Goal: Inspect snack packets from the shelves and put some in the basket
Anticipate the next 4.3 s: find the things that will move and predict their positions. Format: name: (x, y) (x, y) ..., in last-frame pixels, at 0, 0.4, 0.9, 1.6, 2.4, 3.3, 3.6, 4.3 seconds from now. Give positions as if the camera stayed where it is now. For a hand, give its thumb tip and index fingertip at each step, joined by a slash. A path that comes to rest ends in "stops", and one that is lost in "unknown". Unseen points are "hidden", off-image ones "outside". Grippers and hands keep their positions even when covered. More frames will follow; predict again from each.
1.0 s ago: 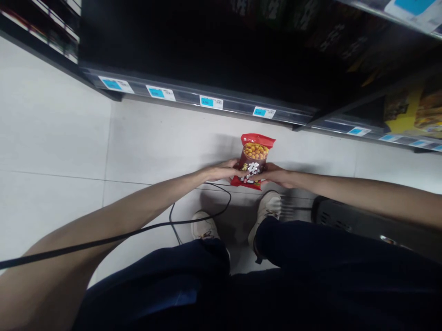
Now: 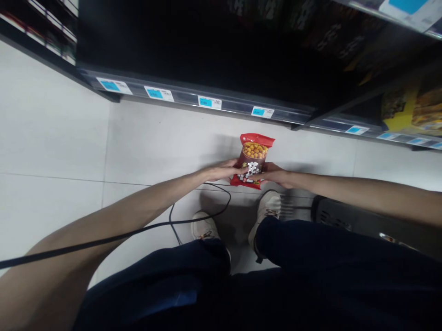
left hand: (251, 171)/(251, 163) (250, 172)/(250, 165) (251, 170)/(250, 169) (251, 179)/(254, 170) stops
right hand: (248, 178)/(246, 169) (247, 179)/(245, 171) (249, 182)/(245, 172) (249, 177)/(248, 174) stops

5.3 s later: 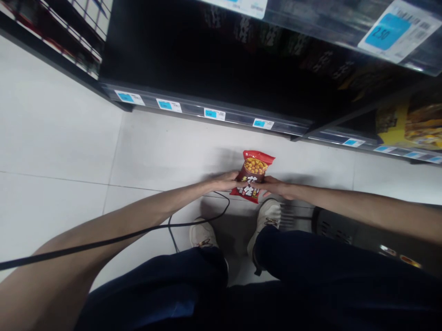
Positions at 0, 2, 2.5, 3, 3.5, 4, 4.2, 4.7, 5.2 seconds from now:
left hand: (251, 186)/(252, 178) (249, 186)/(252, 176) (249, 188)/(251, 178) (249, 186)/(253, 179) (250, 184)/(252, 180) (250, 176)/(252, 177) stops

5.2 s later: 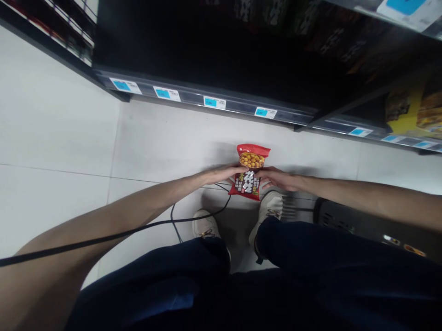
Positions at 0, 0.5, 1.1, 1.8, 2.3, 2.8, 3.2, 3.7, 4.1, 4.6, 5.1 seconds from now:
left hand: (249, 169)/(252, 169) (244, 176)/(249, 172) (244, 178)/(249, 171) (245, 178)/(250, 170) (244, 181)/(248, 172) (242, 180)/(249, 174) (244, 179)/(249, 172) (242, 177)/(248, 174) (246, 176)/(249, 172) (249, 175)/(253, 172) (251, 179)/(254, 172)

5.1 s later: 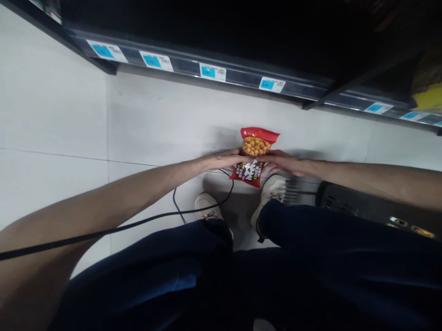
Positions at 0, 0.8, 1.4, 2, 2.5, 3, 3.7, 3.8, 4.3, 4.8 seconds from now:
left hand: (255, 160)/(257, 154) (253, 166)/(256, 160) (254, 164)/(256, 159) (252, 162)/(255, 159) (248, 161)/(254, 158) (247, 163)/(252, 159) (247, 165)/(251, 160) (246, 164)/(251, 160) (246, 162)/(251, 161) (247, 160)/(252, 159)
right hand: (254, 158)/(252, 160) (255, 166)/(253, 160) (255, 164)/(253, 159) (256, 163)/(253, 161) (257, 162)/(254, 159) (257, 166)/(253, 159) (256, 167)/(253, 160) (256, 163)/(253, 159) (256, 155)/(253, 159) (258, 173)/(254, 157)

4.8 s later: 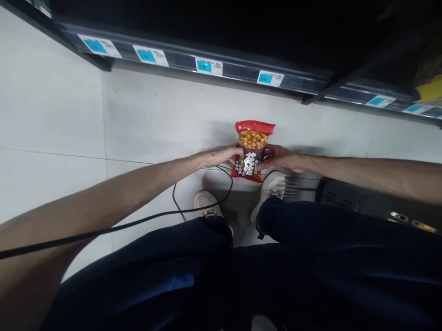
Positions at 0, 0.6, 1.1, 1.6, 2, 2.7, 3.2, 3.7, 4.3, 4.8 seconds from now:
left hand: (245, 156)/(251, 155) (246, 153)/(251, 156) (246, 153)/(250, 154) (251, 153)/(249, 136) (258, 160)/(253, 138) (254, 168)/(262, 153) (254, 173)/(262, 157) (258, 167)/(263, 156) (257, 168)/(262, 158) (255, 169)/(259, 161)
right hand: (257, 169)/(252, 154) (258, 171)/(255, 149) (260, 167)/(255, 148) (262, 164)/(261, 149) (258, 163)/(257, 153) (258, 156)/(254, 139) (258, 139)/(257, 135) (256, 138)/(256, 139) stops

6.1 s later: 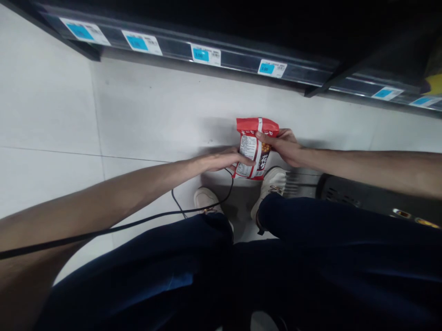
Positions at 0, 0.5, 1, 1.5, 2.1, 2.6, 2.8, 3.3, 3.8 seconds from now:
red and brown snack packet: (255, 150) (255, 150) (255, 150) (255, 150) (258, 149) (256, 151) (254, 153) (247, 153) (247, 155)
left hand: (255, 165)/(258, 160) (255, 165)/(258, 160) (255, 165)/(258, 160) (256, 165)/(258, 160) (257, 159)/(258, 155) (257, 153)/(254, 147) (257, 162)/(253, 142) (249, 165)/(252, 145) (246, 163)/(249, 159)
right hand: (257, 133)/(257, 139) (256, 133)/(257, 138) (256, 134)/(257, 139) (256, 134)/(258, 138) (258, 127)/(261, 122) (265, 130)/(268, 135) (264, 133)/(267, 138) (268, 124)/(264, 134) (262, 136)/(263, 130)

